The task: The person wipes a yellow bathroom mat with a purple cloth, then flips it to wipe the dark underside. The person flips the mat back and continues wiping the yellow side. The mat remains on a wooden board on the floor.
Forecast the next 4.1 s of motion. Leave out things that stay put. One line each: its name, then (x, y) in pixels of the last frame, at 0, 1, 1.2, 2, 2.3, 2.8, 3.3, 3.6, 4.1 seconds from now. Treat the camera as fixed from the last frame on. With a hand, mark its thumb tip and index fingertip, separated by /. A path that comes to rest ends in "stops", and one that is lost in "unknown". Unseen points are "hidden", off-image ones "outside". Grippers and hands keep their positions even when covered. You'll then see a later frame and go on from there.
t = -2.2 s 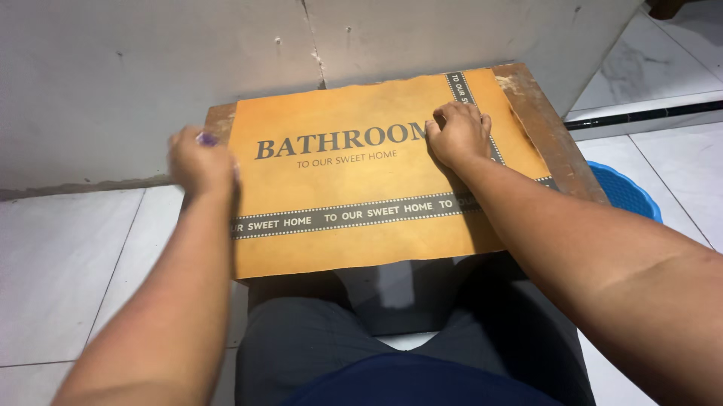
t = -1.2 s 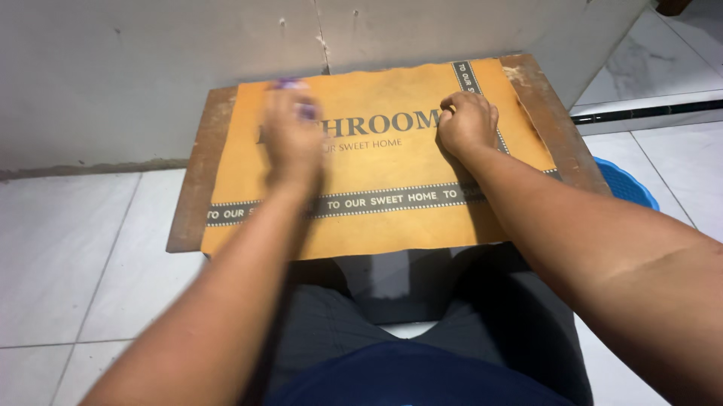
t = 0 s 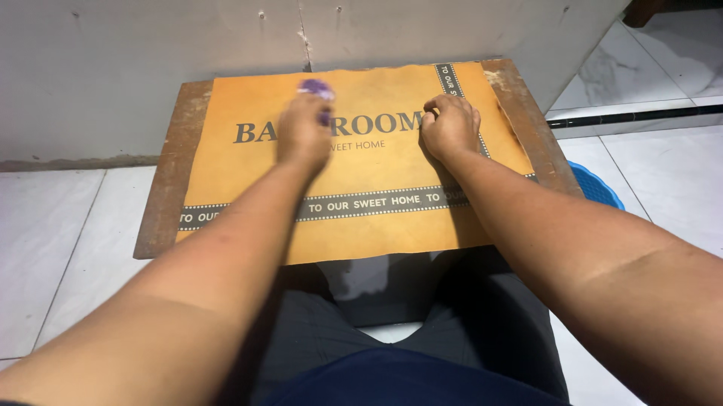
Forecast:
purple and white striped cloth: (316, 96) (276, 93) (257, 108) (349, 104) (268, 120) (367, 102) (296, 107) (307, 119) (432, 93)
left hand: (320, 119)/(328, 105) (284, 119)/(286, 101) (252, 100)/(255, 91) (268, 114)/(249, 104) (256, 121)/(246, 109) stops
right hand: (428, 115)/(428, 109) (427, 115)/(428, 108) (426, 112)/(428, 105) (354, 104)/(356, 75) (273, 156)/(274, 127) (390, 121)/(384, 93) (319, 113)/(307, 84) (325, 140)/(320, 109) (442, 108)/(453, 83)

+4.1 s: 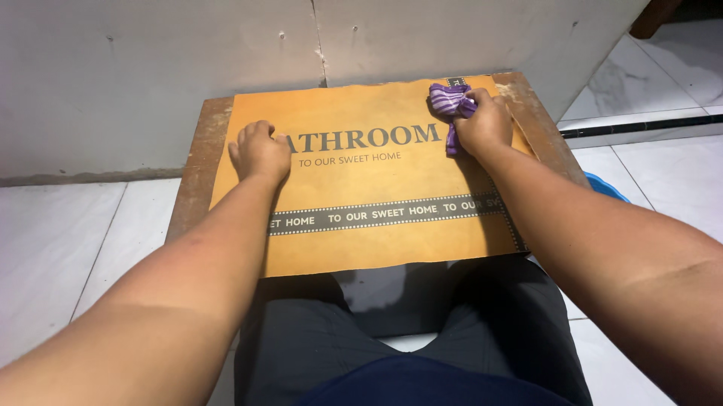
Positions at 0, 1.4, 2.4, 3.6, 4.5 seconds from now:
yellow bathroom mat with dark underside: (373, 166) (373, 166) (387, 177) (411, 78) (377, 148)
purple and white striped cloth: (451, 106) (392, 127) (416, 168) hidden (374, 101)
left hand: (284, 136)/(273, 128) (317, 150)/(305, 138) (345, 221)/(350, 205) outside (304, 120)/(280, 105)
right hand: (462, 120)/(472, 95) (408, 142)/(409, 112) (412, 273)/(398, 201) unknown

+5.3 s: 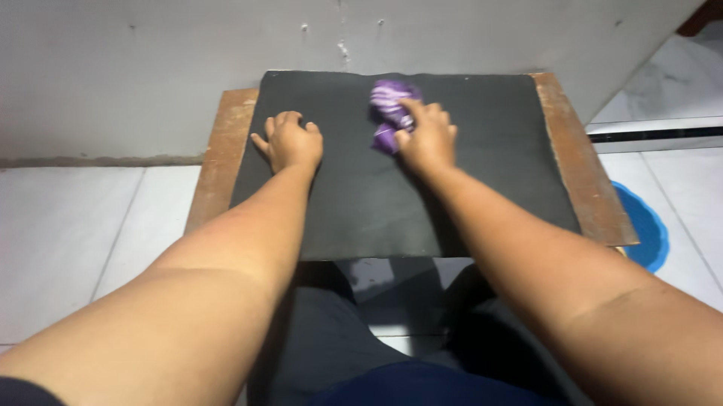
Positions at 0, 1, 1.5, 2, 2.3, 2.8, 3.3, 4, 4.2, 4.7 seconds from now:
purple and white striped cloth: (393, 109) (388, 97) (483, 77) (426, 100) (476, 61) (399, 100) (401, 101) (265, 97) (334, 49) (282, 95)
left hand: (312, 127)/(302, 118) (309, 126)/(302, 118) (311, 126)/(305, 120) (312, 127)/(307, 121) (309, 128)/(303, 123) (312, 127)/(307, 121) (446, 122)/(418, 91) (291, 105)/(281, 89) (353, 76)/(347, 59) (303, 123)/(301, 104)
right hand: (403, 138)/(407, 104) (391, 125)/(397, 109) (472, 96)/(483, 82) (436, 135)/(434, 111) (460, 86)/(473, 67) (406, 130)/(406, 104) (456, 89)/(462, 79) (451, 97)/(459, 91) (445, 103)/(454, 93) (493, 107)/(523, 86)

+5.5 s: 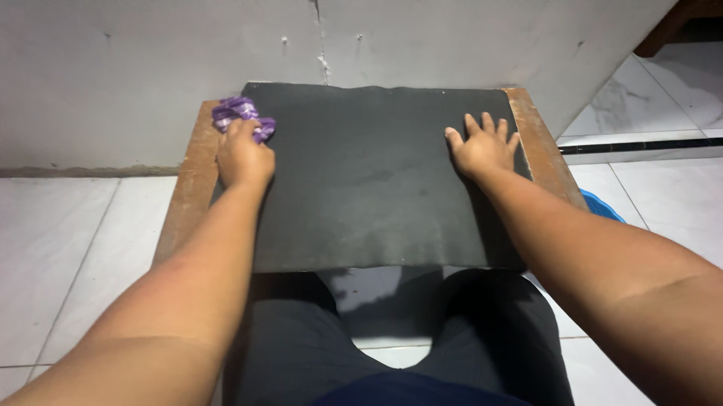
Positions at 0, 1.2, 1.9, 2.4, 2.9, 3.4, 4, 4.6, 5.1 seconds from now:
purple and white striped cloth: (243, 117) (297, 98) (257, 116) (407, 104) (281, 90) (227, 122) (362, 109) (397, 69) (364, 113)
left hand: (262, 145)/(261, 125) (310, 125)/(307, 106) (273, 139)/(272, 123) (413, 136)/(420, 116) (285, 113)/(289, 100) (244, 142)/(242, 123) (356, 139)/(365, 120) (385, 109)/(395, 86) (365, 143)/(371, 122)
right hand: (451, 132)/(470, 112) (411, 130)/(430, 96) (432, 130)/(449, 114) (444, 131)/(452, 117) (446, 131)/(454, 117) (436, 136)/(450, 120) (437, 133)/(451, 117) (438, 135)/(451, 119) (443, 129)/(454, 115)

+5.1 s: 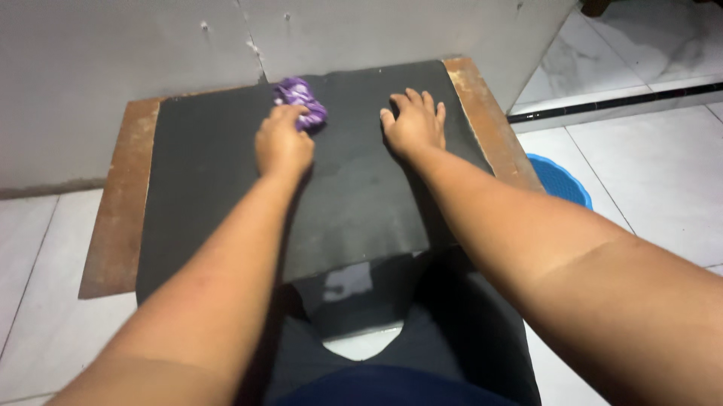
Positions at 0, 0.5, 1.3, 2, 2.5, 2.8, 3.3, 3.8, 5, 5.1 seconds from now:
purple and white striped cloth: (300, 101) (208, 105) (300, 100) (352, 108) (185, 103) (327, 58) (202, 105) (366, 107) (190, 131) (168, 130)
left hand: (306, 133)/(309, 110) (216, 134)/(217, 114) (297, 134)/(302, 110) (346, 133)/(350, 110) (200, 115)/(196, 100) (317, 97)/(321, 73) (214, 129)/(211, 111) (365, 136)/(371, 118) (204, 160)/(204, 140) (190, 151)/(187, 133)
right hand: (387, 110)/(399, 94) (385, 114)/(395, 98) (386, 115)/(396, 100) (386, 115)/(396, 100) (385, 115)/(396, 100) (386, 114)/(396, 99) (387, 114)/(397, 99) (394, 117)/(395, 100) (415, 119)/(444, 95) (407, 116)/(443, 84)

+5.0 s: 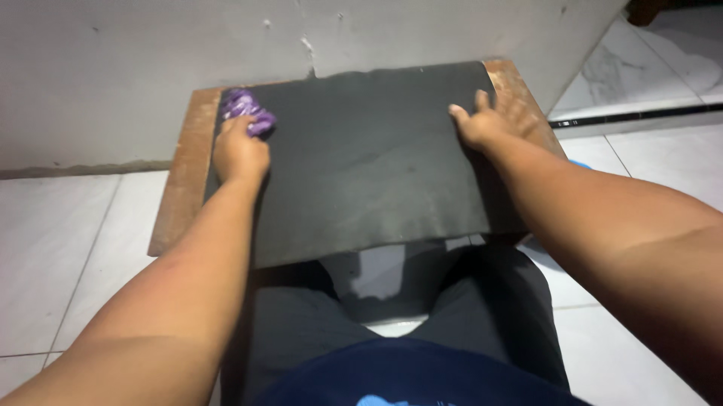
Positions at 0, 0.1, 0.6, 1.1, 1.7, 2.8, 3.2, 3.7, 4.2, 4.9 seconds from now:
purple and white striped cloth: (246, 112) (228, 109) (337, 108) (386, 127) (327, 90) (378, 117) (273, 85) (379, 74) (236, 65) (311, 95)
left hand: (255, 139)/(257, 121) (245, 129)/(243, 113) (339, 141)/(342, 118) (420, 160)/(409, 147) (341, 109)/(330, 107) (400, 129)/(391, 113) (284, 86)/(275, 81) (376, 101)/(378, 88) (252, 76)/(252, 64) (309, 120)/(313, 105)
right hand: (451, 110)/(480, 89) (444, 107)/(479, 79) (385, 130)/(401, 108) (420, 112)/(432, 96) stops

